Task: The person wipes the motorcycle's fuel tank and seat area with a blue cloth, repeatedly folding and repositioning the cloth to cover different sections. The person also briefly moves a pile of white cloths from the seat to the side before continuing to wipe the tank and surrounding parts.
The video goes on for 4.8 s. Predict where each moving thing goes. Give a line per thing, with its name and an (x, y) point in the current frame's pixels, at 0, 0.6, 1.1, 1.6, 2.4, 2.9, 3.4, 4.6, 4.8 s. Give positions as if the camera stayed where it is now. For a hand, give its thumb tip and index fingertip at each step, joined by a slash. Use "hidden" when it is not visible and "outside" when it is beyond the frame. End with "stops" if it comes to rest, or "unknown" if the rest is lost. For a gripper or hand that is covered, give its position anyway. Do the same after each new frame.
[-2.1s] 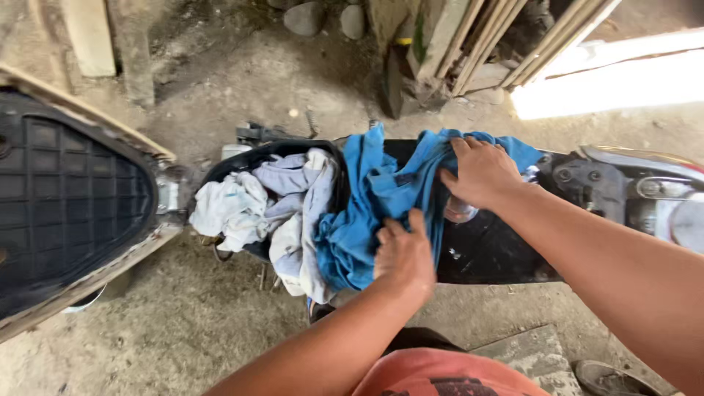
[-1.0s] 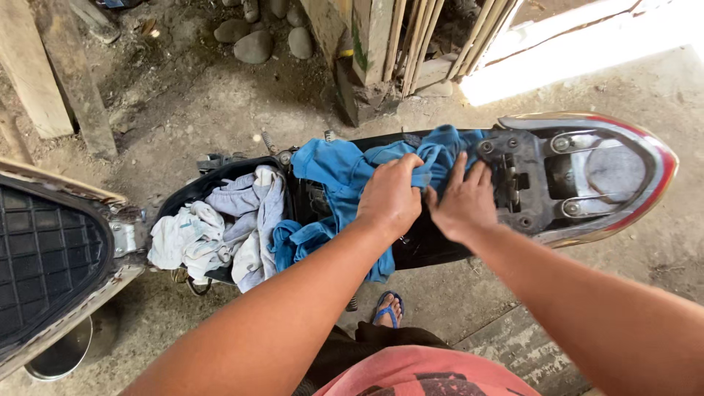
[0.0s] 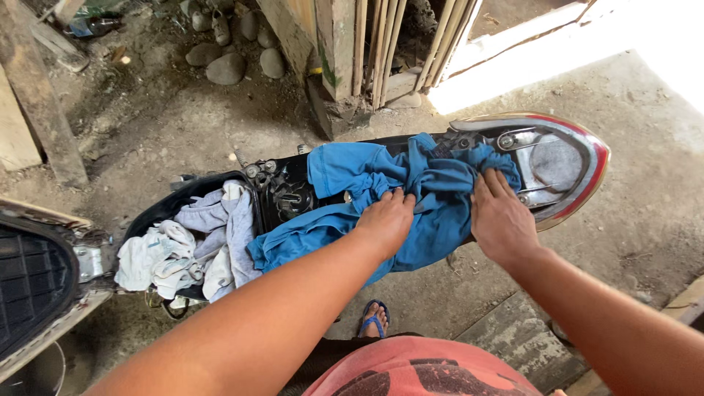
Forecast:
left hand: (399, 221)/(408, 197) (400, 215)/(408, 194) (391, 223)/(407, 196) (388, 221)/(400, 198) (393, 220)/(405, 192) (389, 224)/(406, 192) (386, 223)/(405, 194) (383, 226)/(410, 196) (388, 223)/(413, 197)
right hand: (473, 196)/(483, 172) (486, 187)/(485, 150) (484, 213)/(483, 179) (481, 213)/(479, 178) (451, 244)/(489, 181) (447, 218)/(482, 156) (475, 248)/(490, 201) (488, 224)/(486, 213) (494, 225)/(494, 212)

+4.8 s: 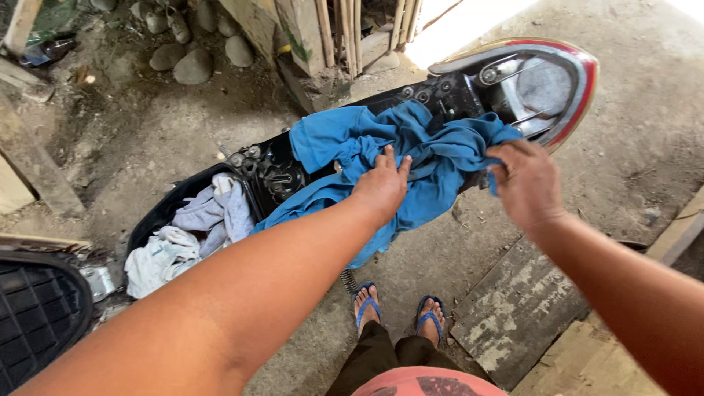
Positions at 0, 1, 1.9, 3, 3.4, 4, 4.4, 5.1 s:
blue cloth: (380, 160) (360, 171) (362, 173) (364, 176) (360, 180) (358, 188) (359, 196) (350, 194)
left hand: (386, 188)/(405, 157) (378, 209)/(388, 176) (370, 211)/(395, 183) (338, 222)/(365, 201) (343, 226)/(367, 207) (313, 237)/(334, 223) (305, 239)/(325, 230) (295, 240)/(316, 230)
right hand: (490, 163)/(488, 149) (407, 218)/(416, 216) (448, 206)/(453, 201) (427, 214)/(431, 205) (389, 223)/(397, 217) (391, 237)/(394, 227) (396, 231)/(399, 225) (378, 231)/(373, 221)

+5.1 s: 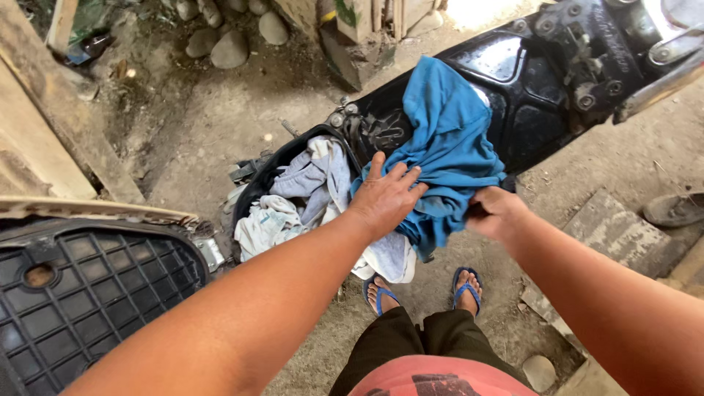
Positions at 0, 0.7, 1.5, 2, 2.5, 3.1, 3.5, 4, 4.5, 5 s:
blue cloth: (445, 148) (495, 146) (452, 171) (452, 167) (455, 165) (448, 154) (451, 144) (450, 157) (453, 144) (463, 114)
left hand: (400, 198)/(420, 186) (500, 187)/(486, 138) (418, 235)/(421, 215) (413, 229)/(416, 203) (420, 226)/(416, 200) (421, 235)/(416, 204) (423, 239)/(422, 205) (423, 234)/(421, 200) (420, 228)/(421, 201) (441, 150)/(429, 122)
right hand: (466, 189)/(459, 180) (537, 78)/(531, 84) (419, 153)/(416, 136) (426, 139)/(410, 121) (417, 139)/(407, 112) (394, 163)/(393, 134) (410, 181)/(421, 167) (405, 139)/(410, 136) (429, 190)/(425, 181) outside

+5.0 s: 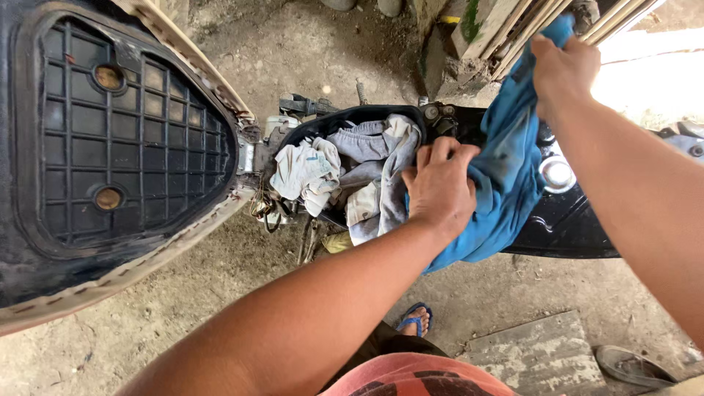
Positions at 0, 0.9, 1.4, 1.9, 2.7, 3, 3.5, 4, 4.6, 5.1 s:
blue cloth: (500, 171) (485, 183) (487, 177) (482, 179) (486, 181) (475, 194) (480, 191) (485, 187) (490, 219) (461, 272)
left hand: (467, 188)/(471, 158) (426, 232)/(447, 167) (424, 233)/(447, 168) (417, 234)/(445, 171) (416, 233)/(442, 172) (414, 236)/(442, 174) (413, 232)/(440, 186) (427, 232)/(431, 210) (404, 265)/(421, 261) (398, 279)/(419, 263)
right hand: (538, 37)/(537, 51) (438, 93)/(463, 120) (460, 75)/(478, 106) (467, 88)/(487, 114) (508, 112)/(508, 108) (468, 139)/(468, 129) (438, 169)/(435, 151) (427, 176)/(427, 163) (437, 245)/(428, 223) (511, 257)/(517, 250)

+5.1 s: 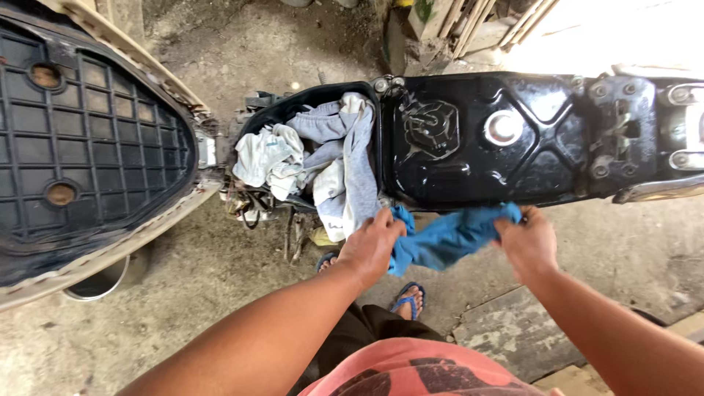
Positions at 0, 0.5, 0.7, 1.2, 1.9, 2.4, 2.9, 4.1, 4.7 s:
blue cloth: (445, 239) (409, 237) (403, 240) (403, 242) (408, 243) (399, 242) (432, 210) (417, 224) (439, 212)
left hand: (384, 253)/(402, 235) (378, 251)/(386, 229) (378, 250)/(387, 230) (377, 251)/(386, 230) (382, 253)/(387, 231) (381, 251)/(383, 229) (397, 234)/(390, 212) (404, 226)/(404, 209) (412, 221)/(413, 208)
right hand: (493, 219)/(499, 212) (432, 261)/(429, 232) (424, 252)/(416, 222) (430, 248)/(414, 220) (452, 262)/(433, 231) (430, 244)/(430, 226) (413, 192)/(420, 174) (426, 197)/(447, 172) (446, 188)/(461, 161)

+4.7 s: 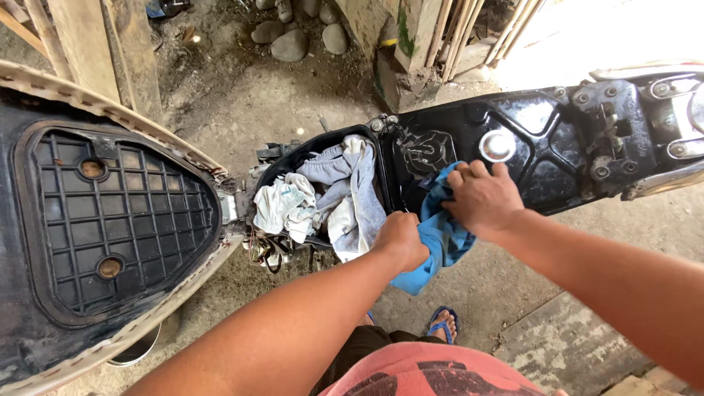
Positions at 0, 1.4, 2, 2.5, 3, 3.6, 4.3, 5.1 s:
blue cloth: (440, 231) (457, 218) (483, 152) (468, 155) (496, 173) (505, 154) (516, 145) (507, 161)
long grey-white cloth: (360, 200) (360, 200) (369, 209) (365, 214) (374, 204) stops
left hand: (415, 244)/(415, 230) (422, 209)/(408, 202) (371, 143)/(351, 140) (408, 132)/(390, 126) (433, 212)/(423, 189) (421, 193)/(393, 156) (477, 193)/(471, 171) (440, 174)/(419, 165)
right hand: (442, 207)/(451, 179) (478, 178)/(487, 166) (588, 64)/(636, 49) (467, 188)/(488, 128) (534, 158)/(535, 120) (423, 175)/(413, 147) (423, 152)/(432, 136) (427, 146)/(421, 139)

